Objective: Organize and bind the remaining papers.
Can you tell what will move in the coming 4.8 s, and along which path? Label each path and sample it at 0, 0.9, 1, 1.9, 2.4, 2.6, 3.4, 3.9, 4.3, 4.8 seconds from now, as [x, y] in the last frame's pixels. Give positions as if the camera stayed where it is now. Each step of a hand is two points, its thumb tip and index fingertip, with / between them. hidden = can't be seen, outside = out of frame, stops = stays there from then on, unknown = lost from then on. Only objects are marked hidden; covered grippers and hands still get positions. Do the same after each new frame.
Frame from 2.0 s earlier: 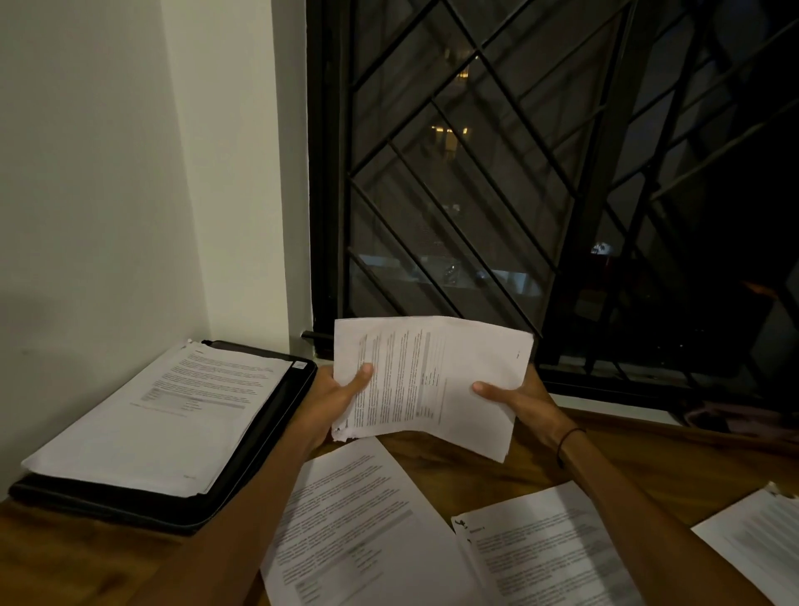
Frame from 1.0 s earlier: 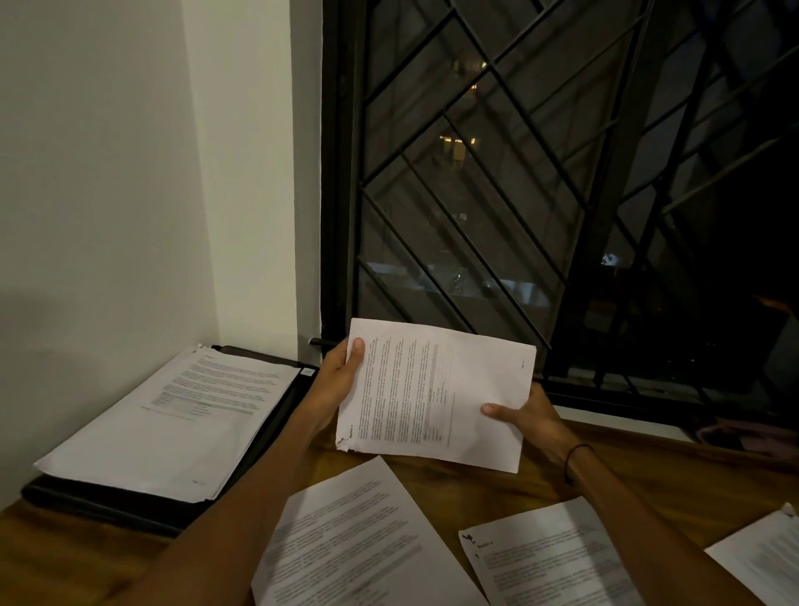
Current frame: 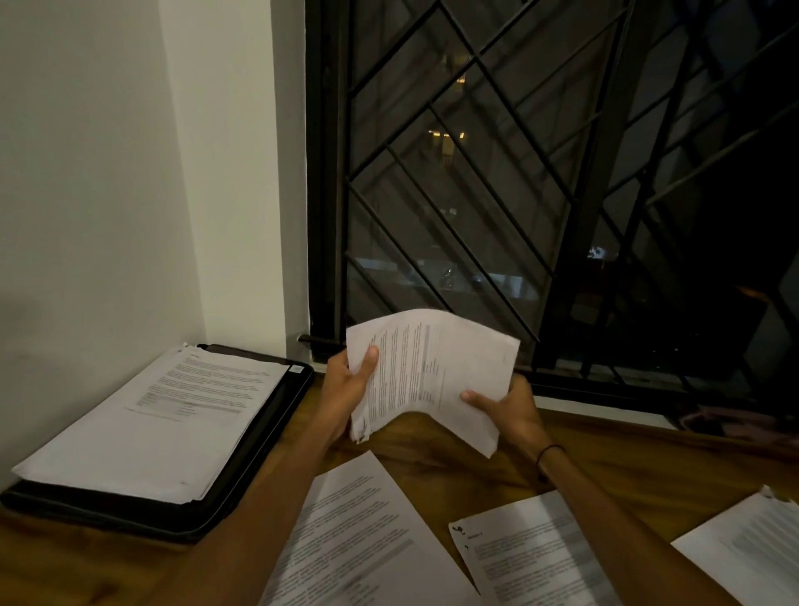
set of printed pages: [432, 370] [430, 374] [430, 379] [475, 410] [484, 422] [485, 424] [493, 410] [465, 410] [413, 396] [342, 396]
small blue and silver stapler: hidden hidden hidden [475, 321] [434, 311] [432, 314] [441, 304] [487, 274] [470, 343] [414, 368]
left hand: [377, 349]/[380, 351] [373, 354]/[375, 357] [366, 350]/[366, 355] [417, 365]/[415, 372] [429, 364]/[423, 380] [432, 361]/[427, 382] [425, 367]/[428, 380] [414, 359]/[413, 373] [369, 337]/[366, 346] [302, 330]/[275, 317]
right hand: [461, 394]/[481, 372] [460, 402]/[486, 381] [462, 404]/[484, 383] [499, 278]/[478, 302] [456, 268]/[427, 301] [451, 271]/[421, 308] [457, 275]/[437, 312] [481, 242]/[472, 273] [455, 361]/[464, 345] [398, 377]/[411, 367]

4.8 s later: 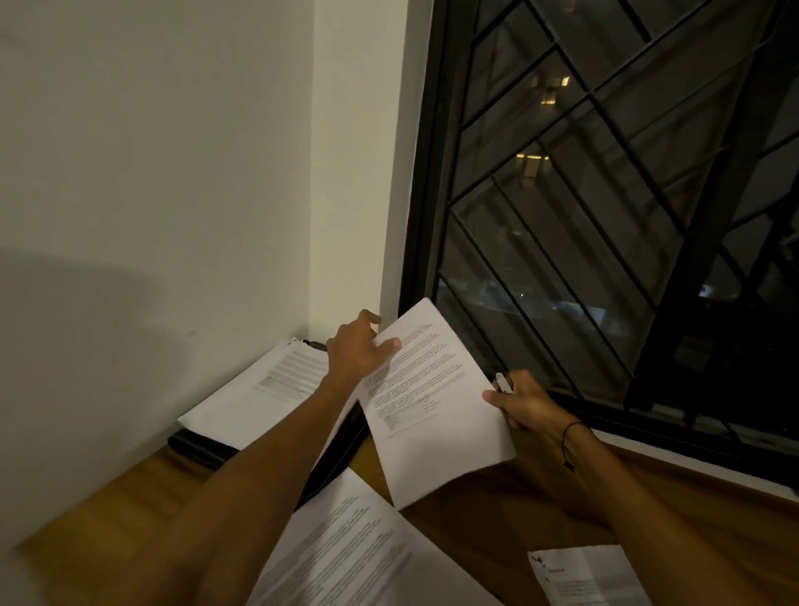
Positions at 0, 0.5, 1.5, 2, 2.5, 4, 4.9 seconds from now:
set of printed pages: [432, 402] [344, 384] [295, 402] stops
printed sheet with torn corner: [362, 568] [362, 568] [362, 568] [362, 568] outside outside outside
printed sheet with torn corner: [589, 581] [589, 581] [589, 581] [589, 581] [589, 581] outside outside
small blue and silver stapler: [503, 386] [411, 406] [359, 400] [334, 397] stops
left hand: [401, 337]/[377, 323] [290, 363]/[287, 370] [266, 390]/[260, 374] [317, 420]/[299, 428] [297, 490]/[292, 495] [451, 487]/[449, 484] [537, 480]/[537, 471]
right hand: [486, 393]/[499, 386] [395, 393]/[406, 397] [324, 388]/[325, 381] [352, 401]/[360, 399] [352, 531]/[363, 512] [600, 561]/[608, 539] [611, 546]/[638, 522]

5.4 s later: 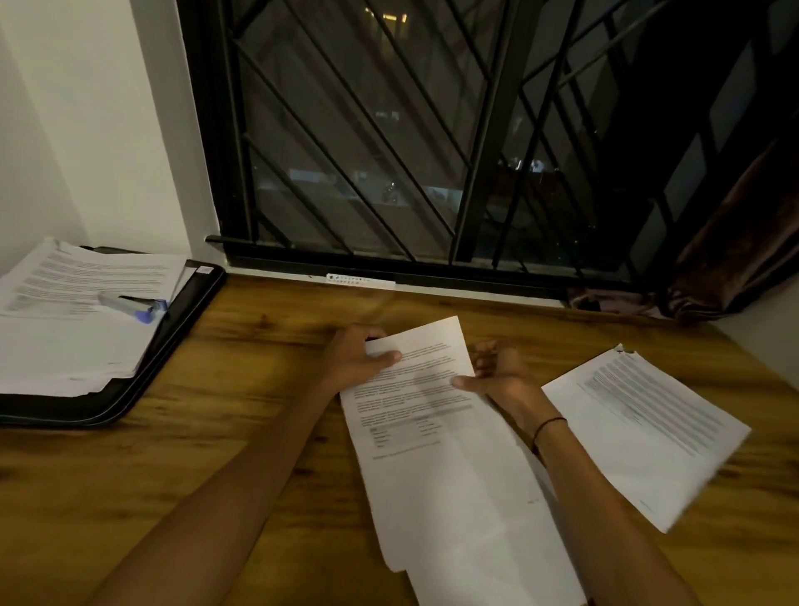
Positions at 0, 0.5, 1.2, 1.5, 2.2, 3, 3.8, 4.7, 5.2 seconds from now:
printed sheet with torn corner: [437, 444] [460, 445] [469, 430] [469, 435] [466, 435] [474, 427] [469, 362] [456, 356] [442, 342]
printed sheet with torn corner: [487, 575] [486, 503] [486, 481] [479, 484] [476, 481] [471, 479] [429, 461] [429, 452] [415, 446]
printed sheet with torn corner: [649, 431] [649, 431] [609, 415] [573, 397] [567, 395] hidden [371, 365] [371, 345] [369, 343]
left hand: [401, 354]/[394, 348] [417, 392]/[414, 372] [426, 378]/[417, 353] [421, 382]/[416, 365] [420, 382]/[411, 364] [429, 362]/[414, 336] [407, 339]/[398, 329] [396, 316]/[389, 312] [405, 310]/[399, 291]
right hand: [452, 385]/[471, 358] [476, 371]/[488, 357] [538, 360]/[540, 364] [536, 387]/[547, 367] [521, 384]/[537, 364] [487, 387]/[506, 349] [492, 364]/[496, 352] [483, 367]/[488, 341] [477, 348]/[481, 320]

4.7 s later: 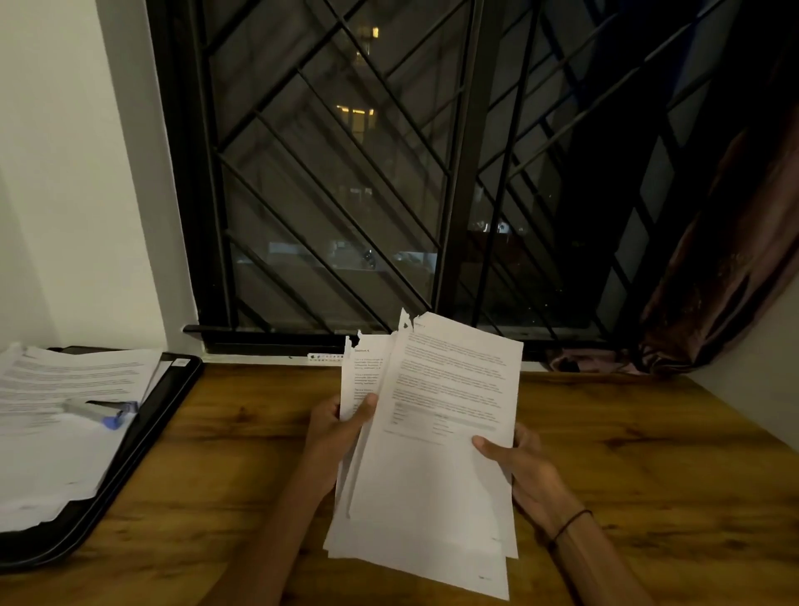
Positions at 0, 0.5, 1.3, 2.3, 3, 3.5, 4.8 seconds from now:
printed sheet with torn corner: [443, 435] [429, 423] [396, 389] [388, 379] [331, 406] [285, 382] [292, 451]
left hand: [379, 401]/[372, 396] [388, 395]/[380, 376] [364, 358]/[348, 330] [356, 364]/[342, 338] [246, 351]/[259, 362] [191, 354]/[202, 356] [196, 407]/[213, 414]
right hand: [471, 448]/[473, 417] [463, 430]/[464, 398] [426, 389]/[443, 354] [418, 368]/[429, 350] [308, 368]/[314, 344] [345, 358]/[355, 344] [336, 382]/[359, 353]

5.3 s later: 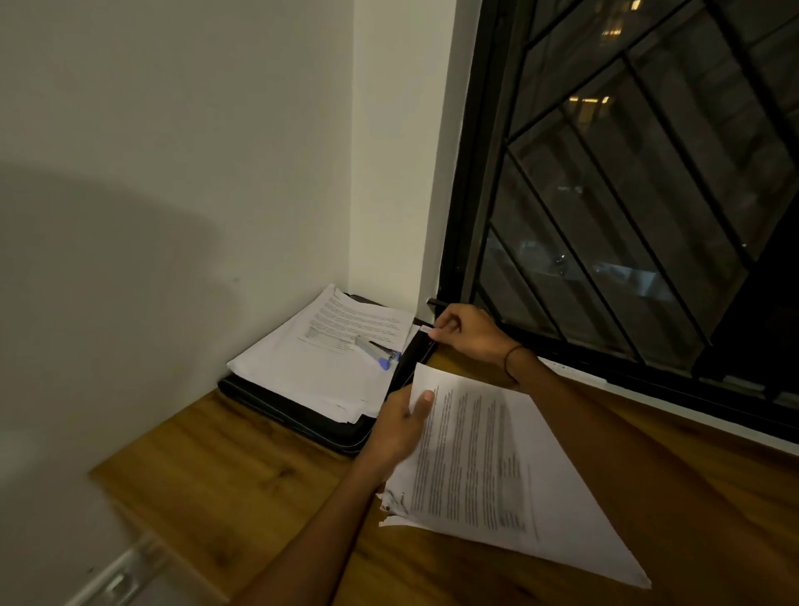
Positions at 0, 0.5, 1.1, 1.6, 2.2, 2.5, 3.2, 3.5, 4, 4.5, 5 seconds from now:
printed sheet with torn corner: [499, 472] [482, 477] [498, 475] [497, 477] [496, 475] [497, 475] [485, 469] [489, 472] [503, 469] [447, 409] [368, 346]
small blue and silver stapler: [377, 352] [380, 347] [430, 343] [427, 348] [426, 351] [425, 351] [422, 347] [447, 323] [487, 371] [485, 347] [436, 336]
left hand: [433, 387]/[437, 394] [425, 387]/[434, 397] [430, 388]/[439, 397] [432, 390]/[442, 401] [431, 387]/[441, 399] [432, 388]/[440, 400] [419, 371]/[417, 405] [428, 383]/[426, 393] [426, 376]/[428, 381] [395, 313]/[386, 313] [306, 295]/[313, 322]
right hand: [430, 331]/[436, 328] [377, 354]/[387, 348] [427, 341]/[423, 338] [425, 340]/[423, 342] [423, 344]/[422, 345] [420, 344]/[421, 344] [415, 349]/[418, 345] [448, 315]/[446, 311] [479, 403]/[475, 384] [469, 367]/[479, 365] [422, 353]/[418, 352]

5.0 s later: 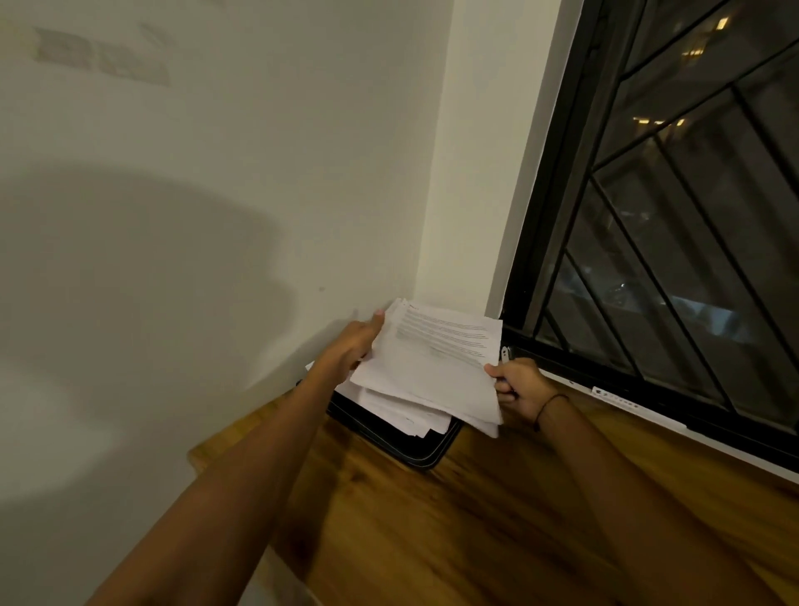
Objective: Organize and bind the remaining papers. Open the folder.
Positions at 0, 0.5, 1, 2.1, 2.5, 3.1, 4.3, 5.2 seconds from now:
printed sheet with torn corner: [434, 362] [409, 370] [453, 397] outside outside outside outside hidden
small blue and silver stapler: [506, 360] [492, 367] [519, 419] outside outside outside hidden hidden
black zip folder: [402, 437] [404, 396] [438, 417] outside outside outside stops
stack of printed documents: [397, 410] [404, 383] [444, 405] outside outside outside outside hidden
left hand: [381, 309]/[383, 335] [368, 348]/[339, 350] [410, 382]/[364, 371] outside outside/[667, 568] outside/[711, 599] outside outside
right hand: [488, 375]/[483, 373] [473, 385]/[478, 379] [513, 422]/[517, 417] outside outside outside outside outside

